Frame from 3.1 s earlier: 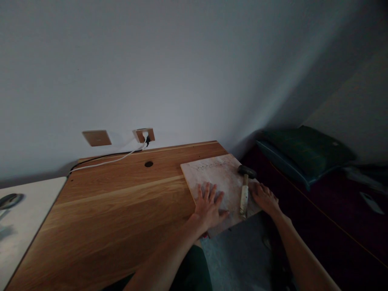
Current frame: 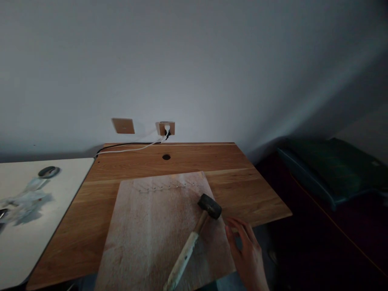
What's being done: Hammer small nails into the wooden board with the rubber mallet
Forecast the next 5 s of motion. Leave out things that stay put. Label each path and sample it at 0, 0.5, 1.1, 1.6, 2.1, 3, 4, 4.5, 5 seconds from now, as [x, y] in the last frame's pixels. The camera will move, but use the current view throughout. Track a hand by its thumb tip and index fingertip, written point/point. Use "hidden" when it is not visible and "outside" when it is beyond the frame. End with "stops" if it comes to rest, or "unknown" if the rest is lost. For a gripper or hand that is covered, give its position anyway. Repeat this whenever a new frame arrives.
right hand: [229, 229]/[226, 223] [228, 228]/[225, 223] [216, 201]/[214, 196] [194, 185]/[194, 184] [195, 183]/[196, 184] [186, 184]/[186, 186] [182, 184]/[178, 187] [176, 186]/[177, 190] [177, 185]/[173, 187]

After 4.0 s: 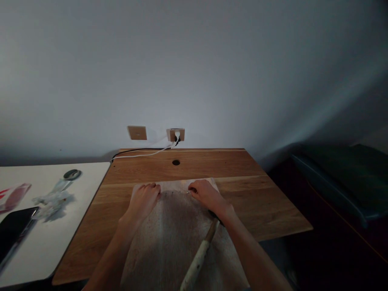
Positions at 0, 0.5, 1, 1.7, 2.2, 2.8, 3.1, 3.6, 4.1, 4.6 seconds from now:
bunch of small nails: [178, 192] [176, 192] [176, 192] [173, 192] [173, 192] [169, 193] [169, 194] [173, 199] [177, 205] [181, 210]
left hand: [158, 195]/[158, 197] [161, 195]/[163, 198] [162, 194]/[166, 197] [164, 194]/[166, 197] [163, 195]/[167, 197] [160, 195]/[163, 197] [159, 197]/[162, 199] [158, 201]/[162, 202] [160, 206]/[163, 207] [176, 214]/[181, 215]
right hand: [192, 190]/[189, 192] [187, 191]/[187, 195] [188, 191]/[183, 193] [180, 191]/[180, 196] [179, 190]/[176, 193] [173, 193]/[173, 196] [171, 194]/[172, 196] [174, 192]/[170, 197] [175, 192]/[169, 194] [187, 212]/[180, 211]

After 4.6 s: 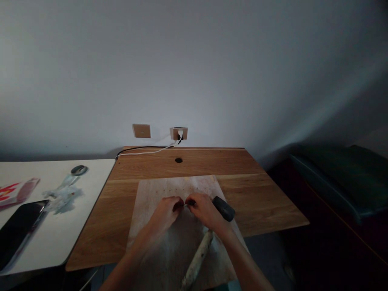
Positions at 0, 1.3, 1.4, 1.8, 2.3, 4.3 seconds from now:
square wooden board: [182, 230] [182, 230] [182, 230] [182, 230] [181, 227] [148, 216]
black rubber mallet with pale handle: [223, 211] [223, 211] [223, 211] [223, 211] [223, 211] [184, 195]
bunch of small nails: [185, 205] [185, 208] [185, 209] [187, 209] [187, 209] [152, 194]
left hand: [180, 208]/[185, 209] [177, 217]/[185, 211] [176, 219]/[185, 211] [165, 222]/[170, 207] [151, 262]/[161, 240] [109, 230]/[110, 226]
right hand: [190, 206]/[183, 205] [191, 213]/[182, 207] [192, 213]/[182, 206] [211, 211]/[207, 209] [235, 228]/[236, 219] [203, 222]/[200, 214]

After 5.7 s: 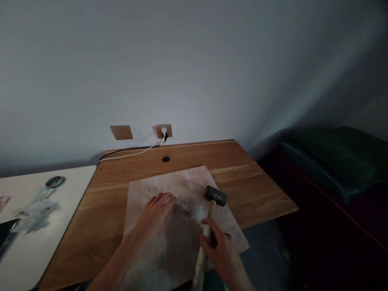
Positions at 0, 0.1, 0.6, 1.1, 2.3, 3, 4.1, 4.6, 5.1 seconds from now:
black rubber mallet with pale handle: [215, 200] [215, 199] [222, 181] [209, 176] [205, 186] [204, 187] hidden hidden [202, 185]
left hand: [163, 208]/[175, 202] [164, 204]/[176, 201] [163, 204]/[175, 201] [159, 207]/[168, 202] [156, 211]/[165, 207] stops
right hand: [201, 234]/[201, 221] [212, 234]/[215, 217] [231, 223]/[225, 222] [210, 193]/[211, 203] [206, 194]/[204, 193] [204, 196]/[204, 194] unknown

